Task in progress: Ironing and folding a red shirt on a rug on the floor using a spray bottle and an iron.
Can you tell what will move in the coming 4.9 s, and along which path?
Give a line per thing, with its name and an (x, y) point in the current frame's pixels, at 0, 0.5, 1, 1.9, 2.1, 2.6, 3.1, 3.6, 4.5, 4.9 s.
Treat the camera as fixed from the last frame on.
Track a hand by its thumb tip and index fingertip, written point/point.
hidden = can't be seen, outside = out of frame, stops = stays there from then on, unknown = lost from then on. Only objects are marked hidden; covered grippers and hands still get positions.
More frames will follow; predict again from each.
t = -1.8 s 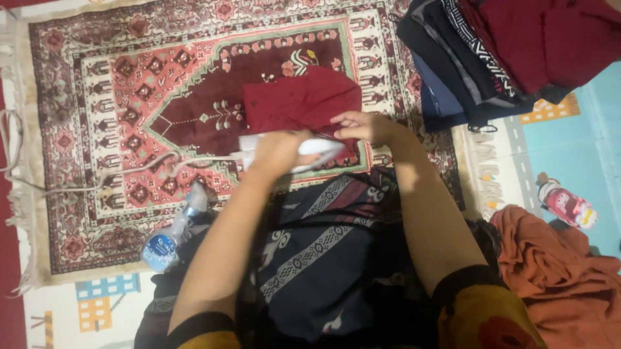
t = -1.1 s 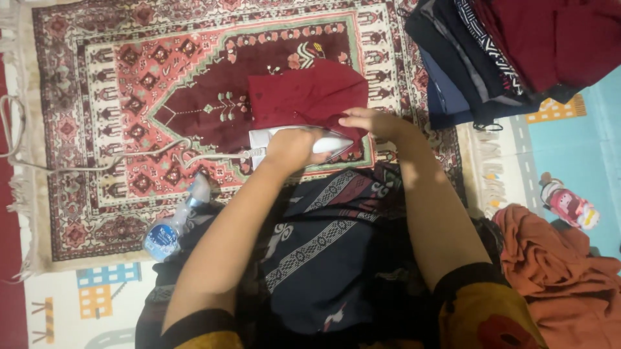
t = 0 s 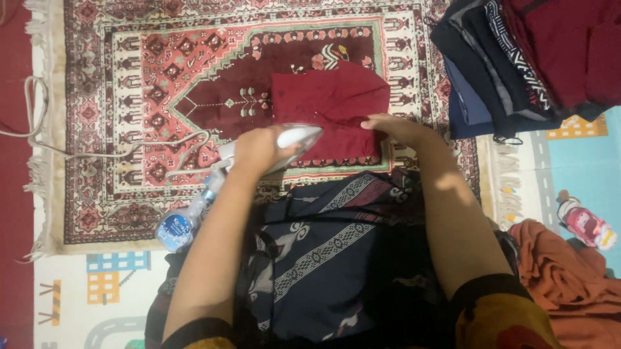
white clothes iron: (274, 148) (289, 160) (283, 126) (308, 86) (308, 93) (319, 100) (328, 97) (336, 95) (314, 108) (338, 94)
left hand: (299, 146)/(283, 133) (306, 168)/(298, 146) (306, 109)/(284, 106) (331, 71)/(308, 69) (331, 80)/(306, 76) (348, 102)/(331, 90) (350, 95)/(332, 84) (358, 93)/(342, 82) (336, 110)/(318, 95) (370, 93)/(347, 79)
right hand: (365, 124)/(368, 116) (368, 121)/(357, 127) (357, 151)/(367, 131) (375, 101)/(394, 63) (370, 103)/(382, 73) (379, 113)/(381, 62) (393, 123)/(388, 121) (394, 118)/(388, 115) (400, 116)/(390, 113) (392, 109)/(392, 96)

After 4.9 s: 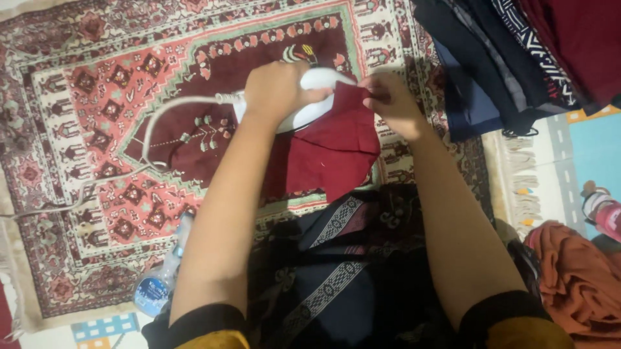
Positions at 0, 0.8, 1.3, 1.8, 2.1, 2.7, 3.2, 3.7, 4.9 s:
white clothes iron: (297, 100) (246, 165) (239, 178) (256, 181) (244, 175) (282, 157) (298, 172) (304, 160) (328, 167)
left hand: (332, 96)/(305, 79) (273, 145)/(242, 148) (269, 164)/(241, 155) (291, 183)/(270, 165) (280, 174)/(257, 161) (317, 151)/(293, 133) (338, 174)/(321, 151) (342, 164)/(322, 142) (371, 169)/(353, 157)
right hand: (364, 104)/(363, 89) (311, 135)/(305, 105) (325, 172)/(309, 132) (356, 153)/(351, 137) (356, 143)/(355, 132) (358, 147)/(358, 133) (369, 143)/(369, 136) (371, 129)/(367, 128) (384, 89)/(380, 104)

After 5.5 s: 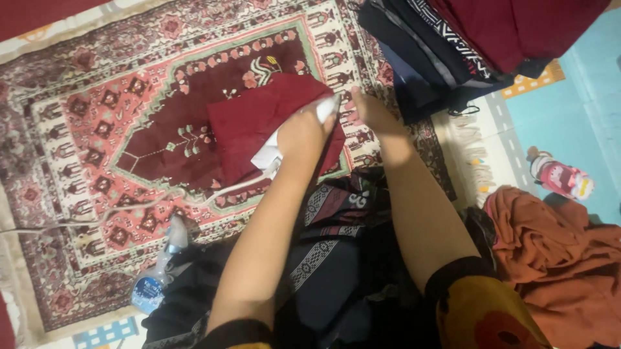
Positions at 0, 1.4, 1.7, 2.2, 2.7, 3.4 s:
white clothes iron: (296, 135) (218, 139) (187, 136) (134, 106) (146, 117) (146, 117)
folded red collared shirt: (274, 128) (288, 135) (282, 136) (275, 134) (303, 119) (405, 66)
left hand: (335, 116)/(320, 104) (236, 112)/(207, 113) (198, 110)/(167, 120) (139, 125)/(125, 119) (166, 152)/(108, 164) (323, 107)/(350, 111)
right hand: (355, 87)/(347, 107) (324, 118)/(341, 118) (319, 127)/(323, 116) (318, 116)/(319, 117) (334, 101)/(331, 88) (429, 68)/(426, 38)

